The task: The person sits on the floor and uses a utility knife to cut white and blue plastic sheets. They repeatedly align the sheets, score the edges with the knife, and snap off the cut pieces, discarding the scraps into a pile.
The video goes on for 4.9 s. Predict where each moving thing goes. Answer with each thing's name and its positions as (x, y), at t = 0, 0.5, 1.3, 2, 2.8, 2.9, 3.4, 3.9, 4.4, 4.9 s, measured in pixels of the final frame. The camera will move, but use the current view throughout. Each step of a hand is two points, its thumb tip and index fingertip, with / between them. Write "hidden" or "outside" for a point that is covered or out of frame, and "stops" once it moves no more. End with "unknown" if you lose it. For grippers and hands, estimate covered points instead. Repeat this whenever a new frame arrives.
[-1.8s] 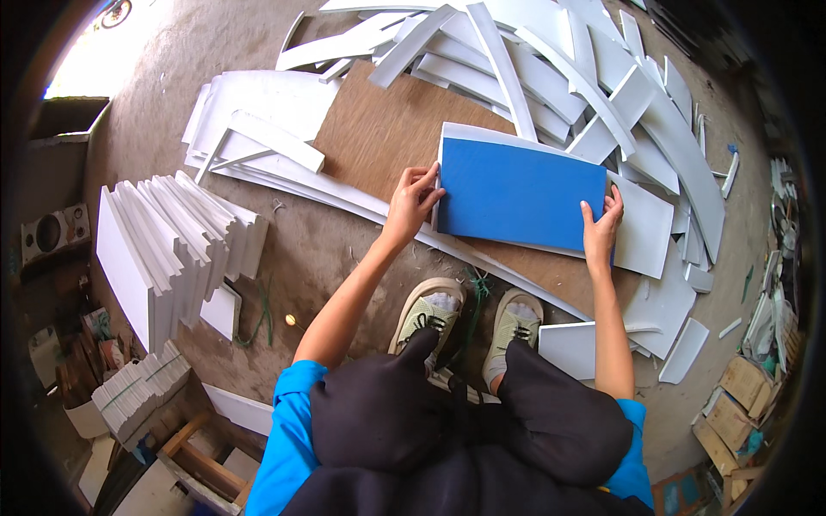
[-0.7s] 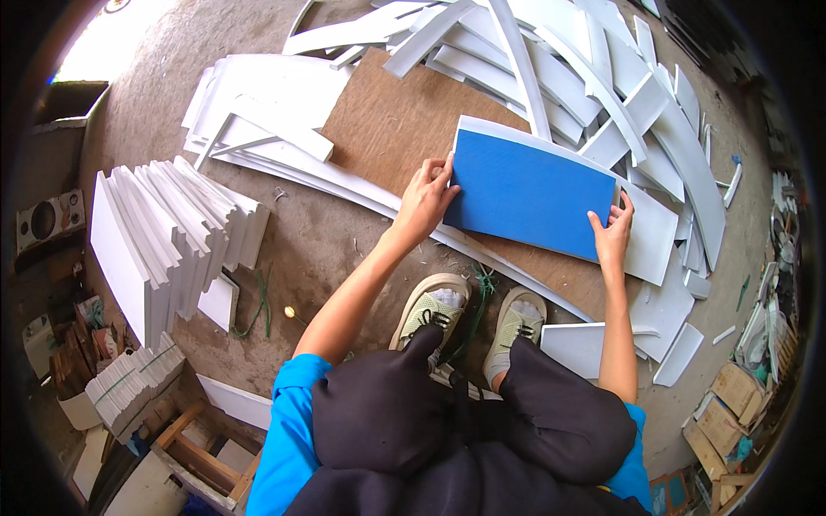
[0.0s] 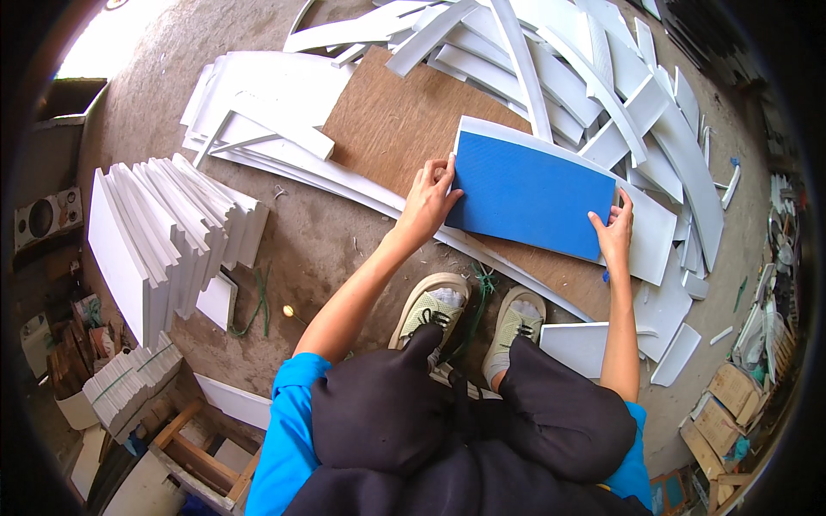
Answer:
blue rectangular template sheet: (532, 192) (527, 193) (527, 192) (531, 190) (525, 189) (527, 190) (530, 189) (526, 192) (516, 200) (513, 202)
white foam board: (567, 196) (574, 203) (578, 209) (581, 206) (578, 205) (580, 205) (579, 202) (577, 207) (576, 216) (574, 217)
blue utility knife: (605, 275) (605, 275) (605, 275) (605, 275) (605, 275) (605, 275) (605, 275) (605, 275) (605, 275) (602, 231)
left hand: (459, 195)/(455, 157) (457, 198)/(476, 171) unknown
right hand: (591, 215)/(622, 189) (596, 210)/(621, 189) (589, 214)/(612, 190) (586, 217)/(613, 186) (582, 213)/(611, 184) (584, 215)/(613, 186) (586, 212)/(614, 186) (584, 213)/(611, 188) (575, 220)/(598, 199) (588, 247)/(612, 234)

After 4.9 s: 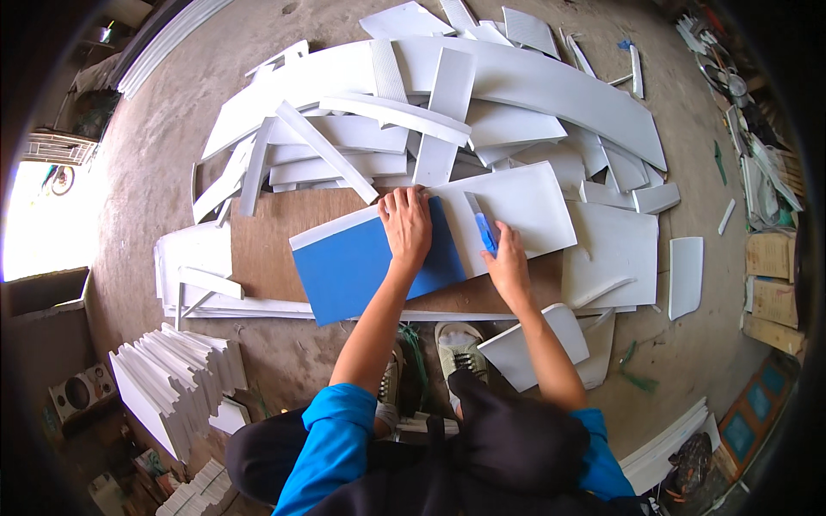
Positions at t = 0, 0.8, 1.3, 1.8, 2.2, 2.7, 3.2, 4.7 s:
blue utility knife: (484, 228) (483, 231) (481, 228) (445, 209) (439, 213) (438, 207) (457, 255) (457, 253)
right hand: (484, 249)/(500, 222) (488, 226)/(486, 258) (480, 242)/(481, 248) (450, 225)/(460, 211) (442, 230)/(451, 208) (445, 220)/(451, 204) (467, 268)/(467, 251) (463, 260)/(466, 259)

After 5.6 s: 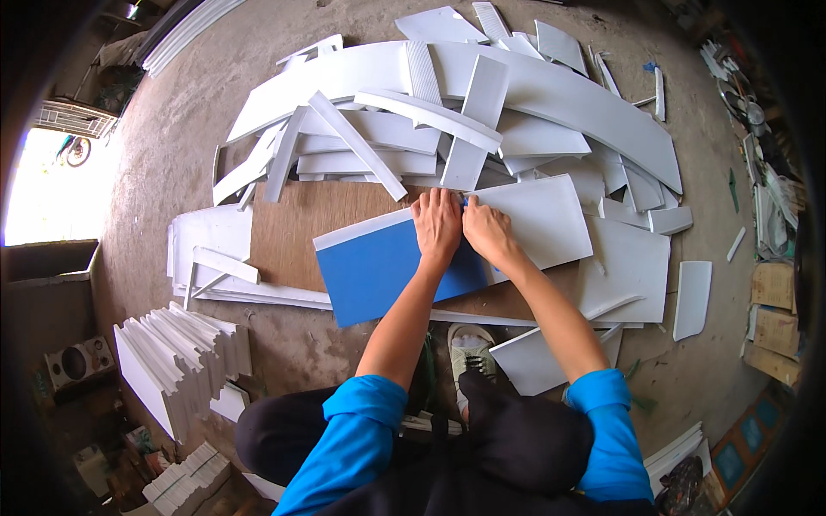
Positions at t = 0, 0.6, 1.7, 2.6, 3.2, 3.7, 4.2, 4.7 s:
blue rectangular template sheet: (400, 266) (398, 265) (401, 259) (404, 261) (406, 262) (406, 268) (409, 272) (302, 247)
blue utility knife: (466, 204) (478, 247) (468, 207) (488, 279) (487, 298) (488, 307) (525, 254) (505, 240)
left hand: (455, 201)/(449, 199) (453, 197)/(448, 196) (455, 199)/(449, 197) (454, 194)/(448, 194) (455, 198)/(450, 196) (443, 195)/(437, 198) (484, 261)/(449, 211) (364, 257)/(368, 205)
right hand: (468, 212)/(476, 207) (481, 253)/(486, 252) (468, 213)/(478, 212) (487, 286)/(493, 286) (484, 307)/(492, 303) (486, 312)/(495, 309) (518, 259)/(522, 256) (499, 243)/(506, 233)

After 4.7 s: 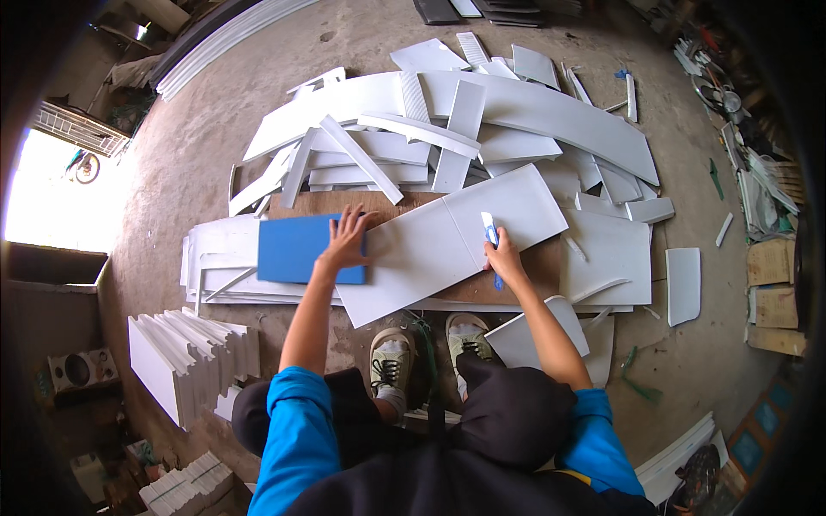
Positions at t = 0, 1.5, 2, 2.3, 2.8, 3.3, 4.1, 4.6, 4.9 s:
white foam board: (450, 243) (348, 222) (364, 221) (372, 217) (371, 220) (367, 225) (351, 227) stops
blue utility knife: (492, 239) (471, 132) (480, 167) (494, 165) (506, 228) (486, 241) (457, 230) (448, 219) (454, 228)
left hand: (367, 260)/(370, 213) (417, 245)/(411, 222) (434, 222)/(440, 206) (450, 223)/(455, 206) (452, 219)/(445, 201) (438, 220)/(434, 209) (428, 213)/(420, 202) (416, 211)/(417, 205) (417, 208)/(415, 203)
right hand: (486, 241)/(492, 233) (460, 137)/(456, 124) (474, 171)/(474, 160) (485, 170)/(486, 161) (499, 249)/(505, 221) (493, 258)/(499, 254) (456, 244)/(469, 245) (449, 232)/(462, 236) (453, 240)/(466, 245)

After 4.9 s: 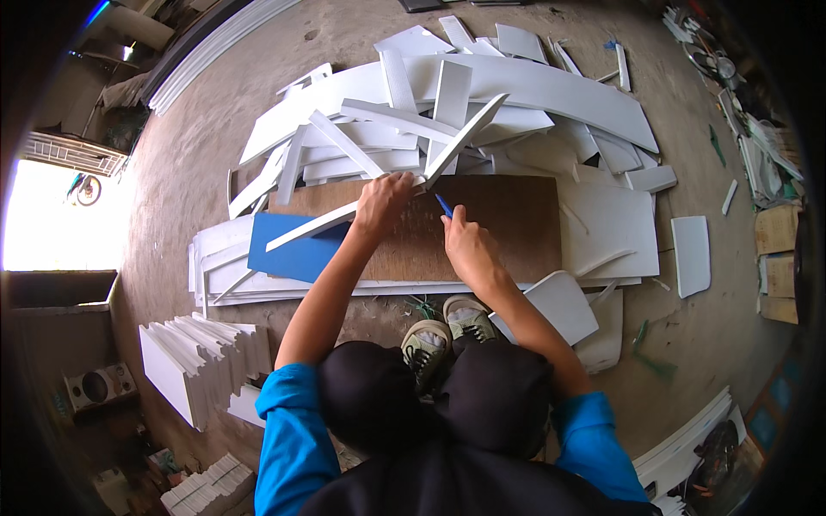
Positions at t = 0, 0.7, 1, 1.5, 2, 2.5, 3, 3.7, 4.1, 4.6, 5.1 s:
white foam board: (345, 215) (342, 216) (344, 218) (341, 213) (342, 216) (332, 218) (421, 150) (368, 195) (415, 208) (401, 204) (409, 202)
blue utility knife: (444, 206) (435, 198) (436, 202) (431, 195) (436, 201) (484, 231) (574, 132) (450, 91) (512, 185) (483, 202) (488, 203)
short white foam offcut: hidden hidden hidden hidden hidden (472, 154) (533, 183) stops
left hand: (406, 190)/(404, 185) (400, 191)/(403, 184) (406, 194)/(408, 187) (403, 187)/(404, 181) (406, 190)/(405, 185) (398, 183)/(394, 173) (351, 160)/(351, 138) (290, 146)/(254, 130) (315, 272)/(290, 286) (319, 249)/(321, 254) (288, 244)/(258, 264)
right hand: (444, 218)/(458, 222) (437, 210)/(451, 217) (435, 207)/(444, 210) (429, 201)/(440, 203) (434, 206)/(441, 206) (489, 236)/(498, 239) (576, 155)/(571, 163) (424, 131)/(435, 108) (487, 191)/(497, 187) (472, 213)/(480, 210) (482, 214)/(493, 201)

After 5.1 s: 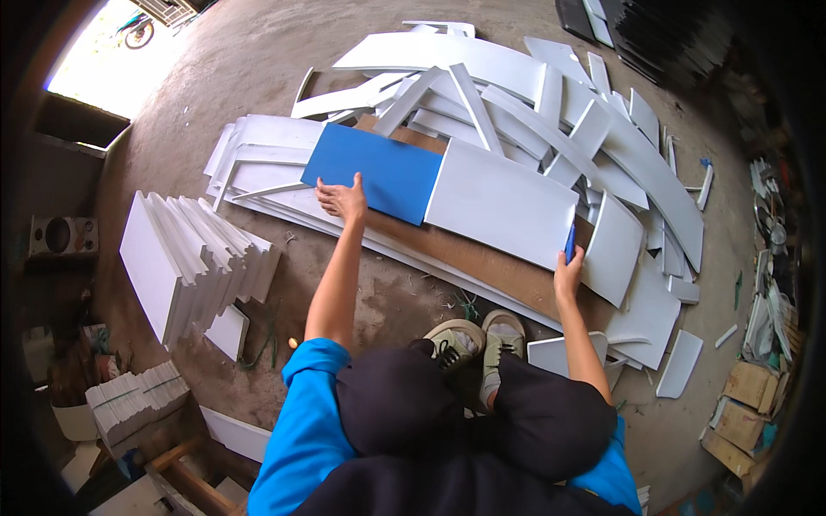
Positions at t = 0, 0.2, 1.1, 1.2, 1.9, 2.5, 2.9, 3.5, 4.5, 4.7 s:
blue rectangular template sheet: (372, 173) (380, 173) (368, 148) (339, 136) (502, 202) (503, 212) (512, 212) (517, 213) (516, 214) (523, 215)
white foam board: (503, 203) (507, 204) (502, 206) (502, 206) (502, 206) (502, 206) (505, 207) (512, 193) stops
blue utility knife: (569, 244) (574, 246) (552, 229) (554, 233) (574, 236) (591, 240) stops
left hand: (359, 175)/(316, 180) (363, 176)/(318, 180) (372, 166)/(356, 170) (355, 160)/(337, 163) (476, 224)/(440, 216) (451, 211)/(421, 181) (459, 215)/(428, 187) (441, 202)/(430, 177) (437, 199)/(425, 172) (438, 200)/(423, 172)
right hand: (561, 251)/(573, 245) (565, 254)/(578, 248) (549, 255)/(566, 228) (555, 256)/(571, 229) (552, 226)/(581, 209) (582, 254)/(607, 232) (562, 231)/(586, 211) (589, 237)/(601, 221) (574, 233)/(591, 219) (578, 234)/(602, 221)

